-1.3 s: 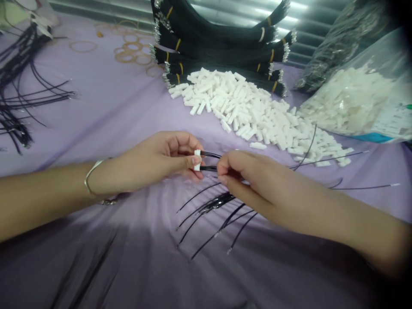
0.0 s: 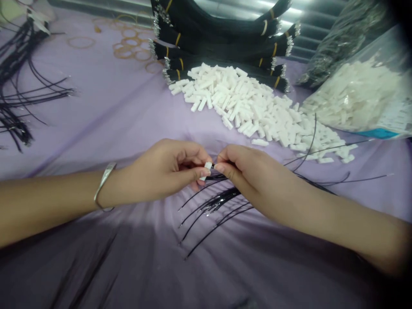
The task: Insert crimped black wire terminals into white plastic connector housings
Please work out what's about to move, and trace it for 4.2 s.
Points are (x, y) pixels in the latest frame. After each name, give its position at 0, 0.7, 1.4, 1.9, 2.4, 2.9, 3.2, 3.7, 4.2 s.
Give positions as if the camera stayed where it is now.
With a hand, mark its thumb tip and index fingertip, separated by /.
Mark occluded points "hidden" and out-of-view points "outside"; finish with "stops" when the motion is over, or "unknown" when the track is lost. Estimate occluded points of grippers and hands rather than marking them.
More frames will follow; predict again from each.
black crimped wire: hidden hidden hidden (293, 174) (291, 167) (290, 166) (289, 165) (289, 165) (294, 161)
left hand: (210, 174)/(211, 174) (212, 178)/(209, 177) (214, 175)/(208, 175) (212, 173)/(212, 172) (211, 171)/(212, 170) (211, 169)/(211, 167) (210, 169)/(210, 168) (210, 171)/(210, 169) (210, 167)/(210, 165)
right hand: (217, 165)/(222, 176) (220, 168)/(226, 180) (225, 209)/(219, 207) (230, 172)/(233, 180) (233, 163)/(235, 168) (233, 162)/(234, 170) (233, 161)/(236, 169) (229, 164)/(231, 170) (233, 157)/(231, 161)

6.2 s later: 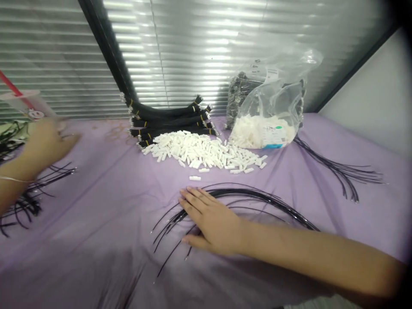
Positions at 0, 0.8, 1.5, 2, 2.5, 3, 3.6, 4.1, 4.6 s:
white plastic connector housing: hidden (186, 176) (165, 199) (165, 198) (165, 197) (164, 199) (167, 201) (161, 191) (164, 194)
right hand: (183, 244)/(180, 201) (194, 216)/(190, 207) (187, 212)/(186, 215) (192, 198)/(194, 206) (192, 199)/(195, 207) (189, 201)/(190, 208) (177, 205)/(174, 208) (187, 215)/(186, 216) (185, 207)/(183, 210)

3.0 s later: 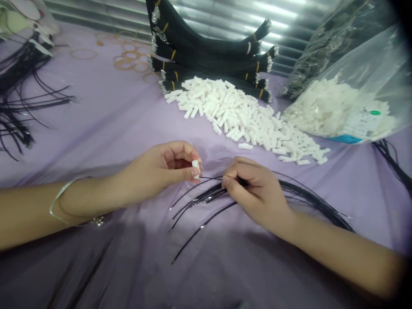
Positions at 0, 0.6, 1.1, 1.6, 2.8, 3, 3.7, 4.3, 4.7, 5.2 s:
white plastic connector housing: (196, 169) (199, 173) (193, 158) (197, 163) (199, 170) (198, 167) (200, 172) (199, 170) (197, 163) (197, 164)
black crimped wire: hidden hidden hidden hidden hidden hidden (278, 184) (276, 179) (270, 173) (270, 172)
left hand: (203, 171)/(199, 167) (207, 176)/(201, 172) (200, 159)/(196, 153) (203, 165)/(202, 159) (206, 171)/(203, 166) (203, 170)/(201, 165) (206, 174)/(205, 169) (206, 172)/(203, 166) (204, 165)/(201, 157) (204, 165)/(204, 161)
right hand: (227, 181)/(229, 191) (212, 182)/(207, 185) (224, 199)/(222, 199) (223, 188)/(221, 191) (220, 190)/(219, 180) (212, 194)/(209, 194) (221, 183)/(223, 185) (218, 187)/(215, 183) (210, 196)/(208, 197) (217, 188)/(213, 190)

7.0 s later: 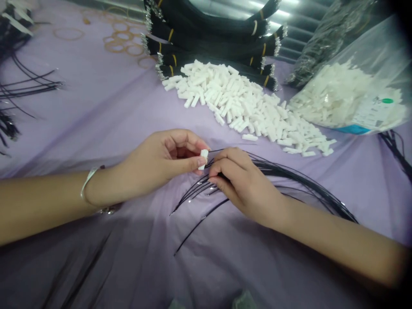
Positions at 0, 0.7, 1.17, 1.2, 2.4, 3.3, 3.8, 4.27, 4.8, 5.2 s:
white plastic connector housing: (203, 159) (205, 165) (205, 168) (205, 169) (204, 161) (200, 158) (196, 149) (203, 166) (197, 160) (199, 163)
black crimped wire: (283, 173) (293, 171) (291, 171) (290, 171) (289, 170) hidden hidden hidden hidden hidden
black crimped wire: hidden hidden hidden hidden hidden hidden (280, 190) (311, 185) (290, 176) (292, 176)
left hand: (208, 162)/(209, 155) (212, 170)/(214, 162) (211, 172)/(214, 164) (211, 173)/(214, 165) (212, 164)/(213, 160) (207, 160)/(216, 149) (197, 160)/(208, 142) (202, 171)/(203, 169) (204, 166)/(204, 168) (205, 170)/(209, 171)
right hand: (215, 176)/(213, 179) (224, 169)/(225, 172) (224, 167)/(225, 170) (223, 168)/(224, 171) (222, 162)/(223, 165) (221, 176)/(219, 165) (184, 200)/(185, 202) (213, 197)/(210, 197) (221, 177)/(222, 179) (221, 178)/(221, 184)

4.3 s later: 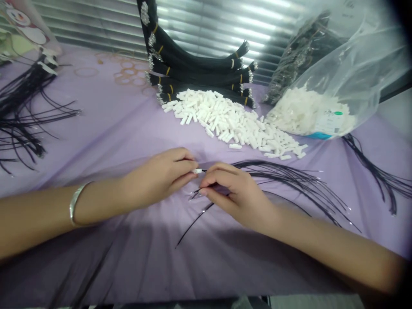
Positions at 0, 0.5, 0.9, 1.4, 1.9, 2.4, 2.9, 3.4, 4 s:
black crimped wire: (274, 178) (263, 174) (265, 173) (265, 173) (267, 173) (268, 173) (266, 173) stops
right hand: (205, 194)/(203, 194) (212, 179)/(213, 181) (212, 180)/(213, 184) (211, 181)/(212, 185) (210, 180)/(210, 185) (209, 181)/(210, 185) (207, 177)/(208, 184) (206, 177)/(208, 182) (204, 175)/(203, 181)

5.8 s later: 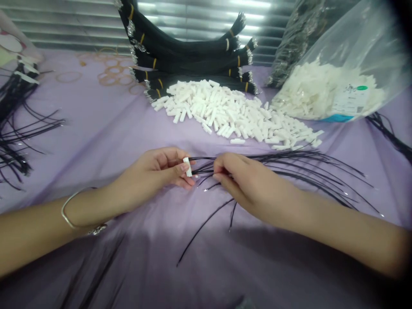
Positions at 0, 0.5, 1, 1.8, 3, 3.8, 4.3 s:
white plastic connector housing: (187, 167) (191, 173) (191, 174) (193, 175) (190, 178) (188, 171) (192, 177)
black crimped wire: hidden (260, 190) (260, 190) (260, 190) (280, 173) (272, 167) hidden
black crimped wire: hidden (266, 192) (266, 192) (266, 192) (266, 192) (278, 179) (286, 170)
left hand: (195, 166)/(195, 170) (199, 174)/(201, 176) (196, 174)/(199, 179) (200, 176)/(202, 180) (199, 179)/(202, 183) (196, 171)/(196, 179) (199, 180)/(203, 182)
right hand: (219, 176)/(218, 181) (209, 170)/(214, 175) (209, 177)/(212, 181) (206, 177)/(209, 181) (211, 177)/(211, 177) unknown

